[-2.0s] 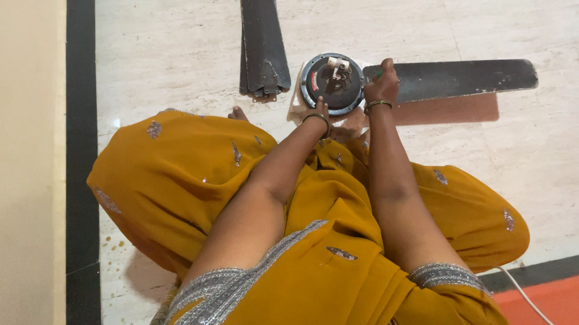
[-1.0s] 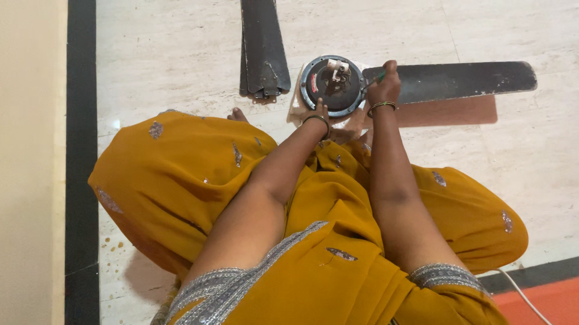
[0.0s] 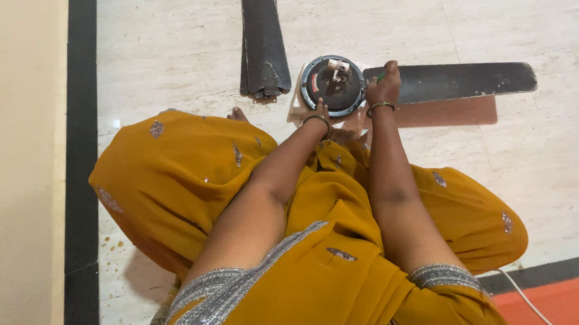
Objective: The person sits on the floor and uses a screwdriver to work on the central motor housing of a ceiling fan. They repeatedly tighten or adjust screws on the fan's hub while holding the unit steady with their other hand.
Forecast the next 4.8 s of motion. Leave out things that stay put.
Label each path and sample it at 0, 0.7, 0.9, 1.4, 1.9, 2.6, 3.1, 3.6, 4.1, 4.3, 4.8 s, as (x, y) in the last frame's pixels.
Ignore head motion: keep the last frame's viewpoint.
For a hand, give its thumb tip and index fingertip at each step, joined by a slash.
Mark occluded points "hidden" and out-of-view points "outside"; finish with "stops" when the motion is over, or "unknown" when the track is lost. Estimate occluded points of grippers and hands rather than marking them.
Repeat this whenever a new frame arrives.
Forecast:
green-handled screwdriver: (378, 80) (374, 81) (374, 82) (375, 81) (378, 80) (366, 90) hidden hidden hidden hidden hidden
ceiling fan motor with one attached blade: (334, 87) (334, 87) (334, 88) (333, 88) (333, 87) (319, 96) stops
white foam packing block: (330, 104) (330, 104) (330, 104) (330, 104) (330, 104) (330, 104) (330, 104) (306, 109) (312, 119) (313, 123) (316, 130)
left hand: (323, 139)/(324, 107) (325, 139)/(323, 105) (326, 139)/(323, 104) (325, 138)/(322, 105) (327, 135)/(322, 105) (282, 129)/(279, 130) (285, 138)/(286, 140) (286, 141)/(288, 141) (300, 147)/(291, 141) stops
right hand: (376, 79)/(386, 69) (373, 81)/(380, 71) (374, 82)/(381, 72) (378, 83)/(384, 71) (379, 81)/(387, 70) (365, 97)/(364, 91) (305, 164)/(314, 156) (302, 163)/(311, 152) (312, 154)/(314, 153) (314, 154)/(315, 153) (315, 161)/(315, 156)

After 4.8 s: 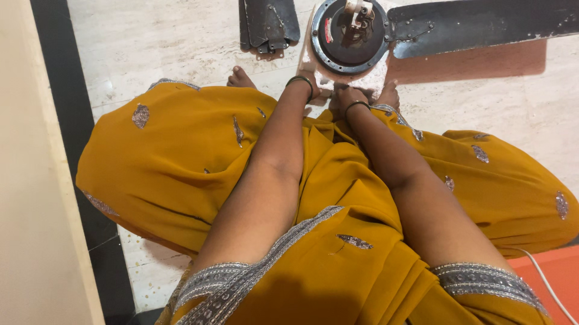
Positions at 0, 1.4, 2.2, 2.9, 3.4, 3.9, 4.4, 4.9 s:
left hand: (320, 92)/(310, 83) (371, 112)/(360, 90) (319, 106)/(320, 106) (331, 94)/(333, 94) (327, 92)/(328, 93) (322, 98)/(323, 101) (317, 100)/(319, 104) (319, 94)/(321, 98)
right hand: (340, 105)/(340, 97) (347, 106)/(345, 96) (340, 97)/(341, 95) (339, 92)/(334, 86) (340, 90)/(334, 87) (338, 95)/(336, 94) stops

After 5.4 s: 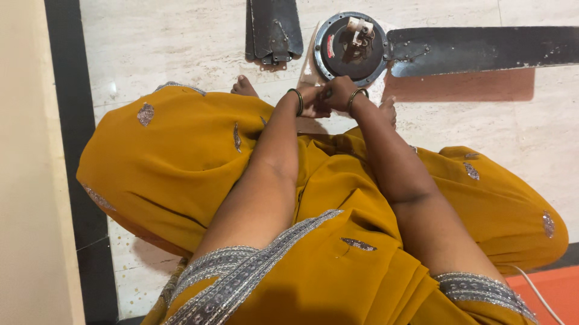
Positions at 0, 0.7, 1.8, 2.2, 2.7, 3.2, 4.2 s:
green-handled screwdriver: hidden hidden (406, 112) (412, 109) hidden hidden (385, 75)
ceiling fan motor with one attached blade: (351, 50) (349, 49) (352, 44) (353, 41) (355, 41) (352, 37) (346, 34)
white foam packing block: (345, 79) (341, 90) (344, 84) (349, 82) (351, 82) (349, 80) (344, 79)
left hand: (327, 89)/(329, 101) (306, 79)/(308, 82) (326, 90)/(321, 86) (327, 96)/(323, 89) (317, 80)/(311, 81) (311, 77)/(303, 72) (309, 71)/(298, 72)
right hand: (320, 106)/(323, 99) (369, 96)/(381, 78) (376, 90)/(378, 87) (382, 84)/(386, 82) (352, 101)/(365, 101) (372, 90)/(391, 85) (371, 87)/(386, 79)

